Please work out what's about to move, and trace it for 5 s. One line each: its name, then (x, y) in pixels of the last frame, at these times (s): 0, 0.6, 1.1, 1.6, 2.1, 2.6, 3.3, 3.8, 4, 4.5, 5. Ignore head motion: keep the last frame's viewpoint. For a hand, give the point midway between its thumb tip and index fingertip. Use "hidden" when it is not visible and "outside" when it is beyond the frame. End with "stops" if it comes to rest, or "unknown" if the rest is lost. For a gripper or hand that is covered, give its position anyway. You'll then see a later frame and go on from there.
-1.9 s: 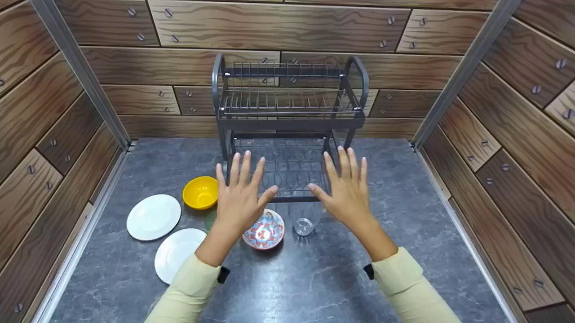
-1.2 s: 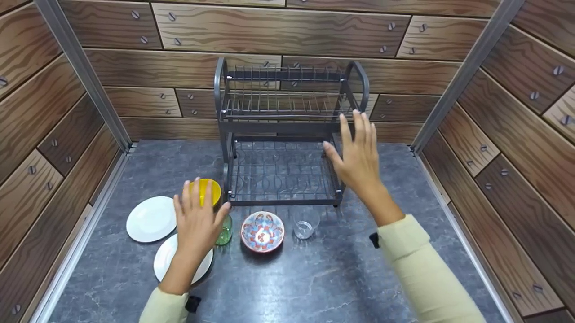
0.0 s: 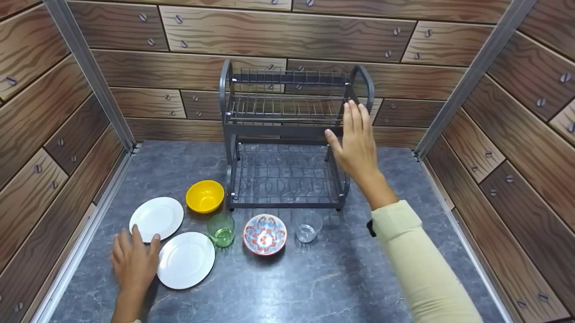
white plate: (157, 219) (157, 219) (157, 219) (156, 219) (155, 218) (157, 215) (154, 206) (161, 187) (162, 178) (174, 150) (192, 119)
left hand: (159, 232) (153, 231) (153, 232) (151, 231) (148, 226) (150, 220) (150, 209) (155, 195) (157, 187) (168, 162) (183, 131)

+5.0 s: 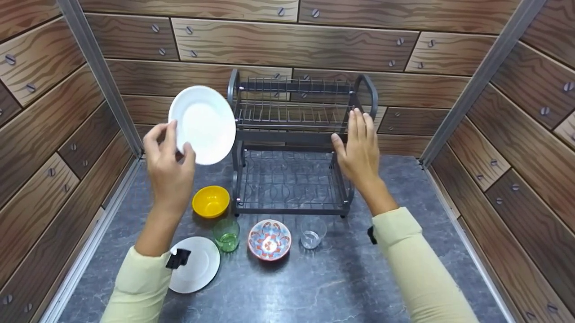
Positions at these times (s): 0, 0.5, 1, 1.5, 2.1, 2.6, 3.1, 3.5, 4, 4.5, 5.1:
white plate: (202, 125) (218, 101) (229, 91) (238, 88) (246, 89) stops
left hand: (192, 137) (211, 112) (227, 99) (241, 97) (253, 102) (254, 100) (253, 97) (252, 99) (253, 102) (252, 105) (240, 141)

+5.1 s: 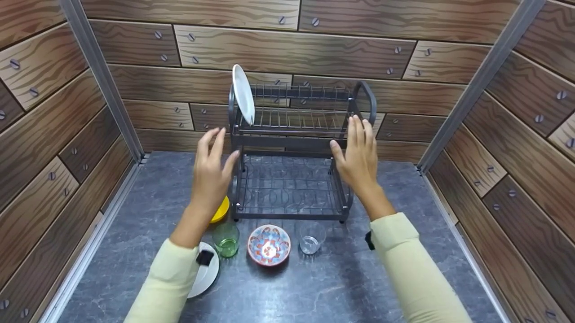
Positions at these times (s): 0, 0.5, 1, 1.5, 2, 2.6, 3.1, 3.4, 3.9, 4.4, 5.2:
white plate: (203, 273) (203, 273) (203, 273) (203, 273) (186, 273) (187, 273) (186, 272) (187, 271) (193, 254) (201, 229) (217, 209)
left hand: (241, 146) (215, 202) (185, 249) (173, 274) (180, 277) (177, 275) (175, 266) (173, 260) (177, 238) (191, 220) (208, 202)

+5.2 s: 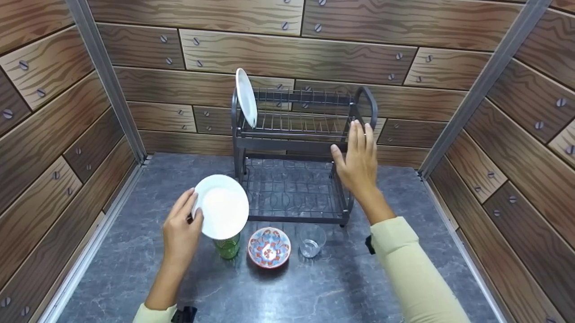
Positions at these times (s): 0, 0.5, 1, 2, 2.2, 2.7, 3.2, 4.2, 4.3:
white plate: (220, 206) (228, 181) (235, 144) (246, 103) (245, 101) (244, 100) (250, 98) (258, 96) (259, 97)
left hand: (209, 203) (214, 178) (219, 140) (232, 98) (234, 97) (235, 95) (249, 99) (263, 111) (264, 112)

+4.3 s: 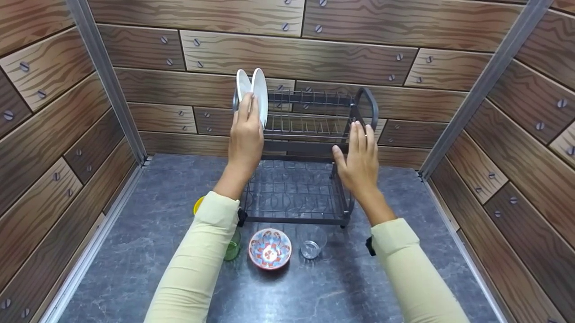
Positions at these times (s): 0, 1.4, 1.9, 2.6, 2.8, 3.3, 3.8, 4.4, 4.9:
left hand: (265, 113) (262, 108) (263, 109) (264, 112) (263, 119) (261, 160) (253, 202) (248, 230) (246, 237)

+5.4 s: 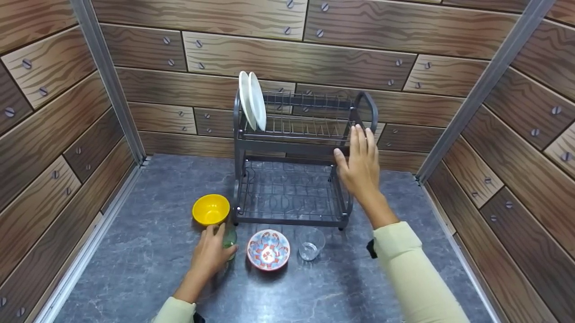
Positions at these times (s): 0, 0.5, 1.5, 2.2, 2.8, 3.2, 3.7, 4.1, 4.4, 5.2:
green drinking glass: (228, 240) (232, 233) (286, 234) (295, 240) (327, 204) (324, 203) (322, 200) (322, 194) (319, 186) (317, 169)
left hand: (241, 236) (243, 227) (280, 230) (285, 233) (272, 219) (271, 224) stops
right hand: (352, 143) (351, 153) (321, 230) (313, 238) (340, 201) (336, 200) (335, 197) (334, 189) (331, 182) (330, 169)

